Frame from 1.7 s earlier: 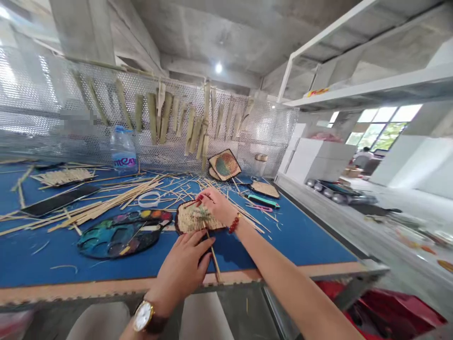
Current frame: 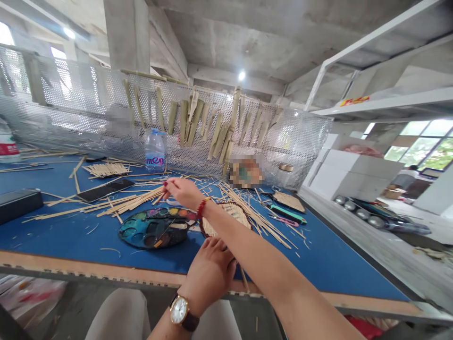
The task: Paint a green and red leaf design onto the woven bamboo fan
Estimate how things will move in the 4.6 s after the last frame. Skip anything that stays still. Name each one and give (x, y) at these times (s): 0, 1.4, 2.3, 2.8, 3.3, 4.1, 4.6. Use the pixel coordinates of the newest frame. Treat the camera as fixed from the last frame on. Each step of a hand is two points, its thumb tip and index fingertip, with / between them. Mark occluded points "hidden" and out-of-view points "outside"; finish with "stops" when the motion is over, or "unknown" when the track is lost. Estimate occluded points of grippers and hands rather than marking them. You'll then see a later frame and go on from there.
thin red paintbrush: (163, 194) (226, 211) (233, 213) (233, 213) (230, 213) (231, 214) (234, 212)
right hand: (164, 185)/(163, 193) (224, 201)/(225, 210) (231, 199)/(231, 210) (231, 201)/(232, 211) (228, 202)/(229, 212) (229, 200)/(230, 210) (233, 199)/(233, 210)

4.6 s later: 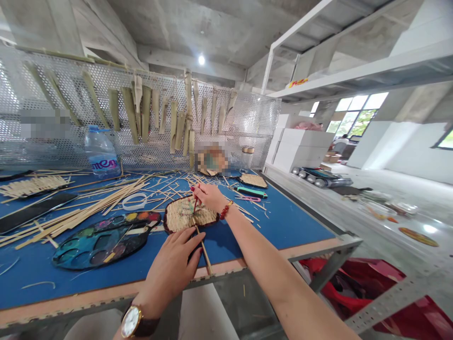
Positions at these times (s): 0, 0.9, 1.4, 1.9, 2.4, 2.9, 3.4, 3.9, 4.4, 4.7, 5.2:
woven bamboo fan with leaf design: (190, 213) (190, 213) (190, 213) (190, 213) (190, 213) (190, 213) (192, 196) (197, 184) (190, 196) (190, 201) (192, 216)
thin red paintbrush: (195, 202) (200, 201) (192, 205) (193, 205) (199, 186) (205, 180) (224, 169) (222, 163) (210, 164) (207, 165) (208, 171)
left hand: (197, 248)/(205, 234) (197, 247)/(205, 234) (197, 247)/(205, 233) (197, 247)/(205, 233) (195, 246)/(203, 233) (209, 246)/(211, 238) (192, 234)/(195, 232) (194, 232)/(195, 234) (198, 229)/(202, 237) (192, 234)/(194, 235) (202, 251)/(206, 239)
right hand: (192, 189)/(194, 200) (197, 187)/(197, 197) (191, 191)/(192, 202) (189, 191)/(193, 202) (202, 179)/(200, 184) (206, 178)/(203, 182) (233, 164)/(225, 165) (224, 165)/(218, 168) (215, 166)/(208, 170) (210, 171)/(206, 177) (212, 177)/(207, 177)

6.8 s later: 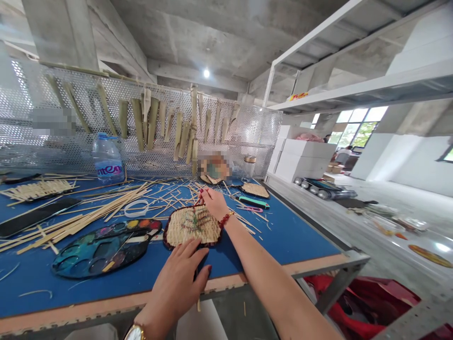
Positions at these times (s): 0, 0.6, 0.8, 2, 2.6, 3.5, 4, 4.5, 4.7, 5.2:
right hand: (201, 191)/(199, 199) (197, 195)/(194, 203) (195, 195)/(193, 202) (197, 193)/(193, 199) (194, 196)/(191, 204) (198, 191)/(196, 201) (196, 194)/(196, 203) (197, 193)/(196, 204) (197, 194)/(197, 204) (206, 187)/(204, 198)

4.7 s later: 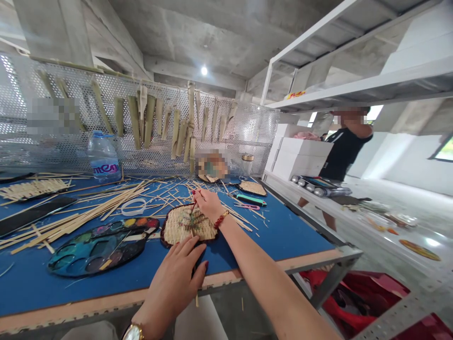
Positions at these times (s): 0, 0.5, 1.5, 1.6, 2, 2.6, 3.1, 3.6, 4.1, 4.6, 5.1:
thin red paintbrush: (194, 203) (202, 198) (200, 200) (207, 197) (209, 197) (191, 203) (190, 205) (193, 208) (131, 221) (77, 235) (114, 204)
left hand: (203, 261)/(207, 246) (203, 262)/(207, 246) (203, 261)/(207, 246) (204, 261)/(207, 246) (204, 261)/(207, 246) (204, 261)/(207, 246) (203, 261)/(207, 246) (203, 261)/(207, 246) (202, 265)/(207, 249) (202, 254)/(212, 233) unknown
right hand: (195, 192)/(194, 202) (203, 185)/(202, 196) (201, 190)/(201, 199) (205, 186)/(206, 196) (207, 185)/(207, 195) (193, 192)/(192, 202) (190, 195)/(189, 205) (192, 194)/(192, 204) (142, 206)/(138, 212) (78, 225)/(79, 231) (118, 196)/(117, 204)

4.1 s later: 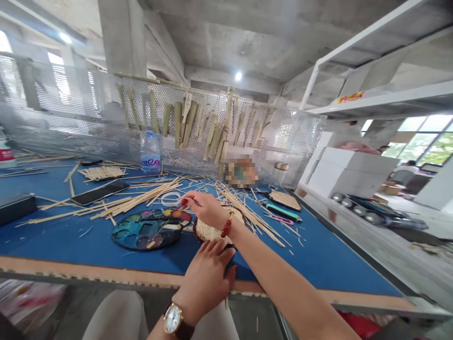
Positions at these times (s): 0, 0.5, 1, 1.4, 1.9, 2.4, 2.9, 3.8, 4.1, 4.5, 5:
thin red paintbrush: (175, 212) (133, 215) (162, 194) (222, 204) (224, 208) (225, 209) (227, 209) (232, 208) (230, 209) (233, 209) (240, 208)
left hand: (233, 268)/(238, 254) (235, 257)/(245, 239) unknown
right hand: (185, 201)/(181, 205) (135, 207)/(134, 212) (166, 188)/(164, 194) (224, 194)/(223, 203) (224, 198)/(224, 207) (225, 199)/(224, 208) (227, 198)/(228, 208) (232, 195)/(232, 205) (232, 197)/(233, 207) (234, 196)/(235, 206) (237, 195)/(237, 204)

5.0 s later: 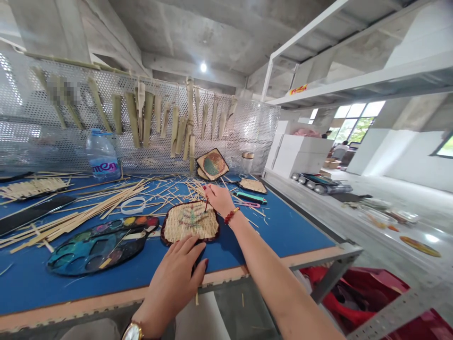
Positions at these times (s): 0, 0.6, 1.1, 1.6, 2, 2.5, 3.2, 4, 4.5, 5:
thin red paintbrush: (207, 201) (192, 203) (189, 204) (189, 202) (156, 208) (161, 209) (184, 202) (183, 202) (185, 204) (195, 204)
right hand: (203, 188)/(204, 198) (194, 193)/(193, 201) (191, 196)/(190, 205) (192, 193)/(190, 201) (160, 201)/(158, 206) (163, 199)/(161, 207) (184, 193)/(185, 200) (185, 193)/(185, 202) (186, 193)/(187, 202) (192, 190)/(193, 201)

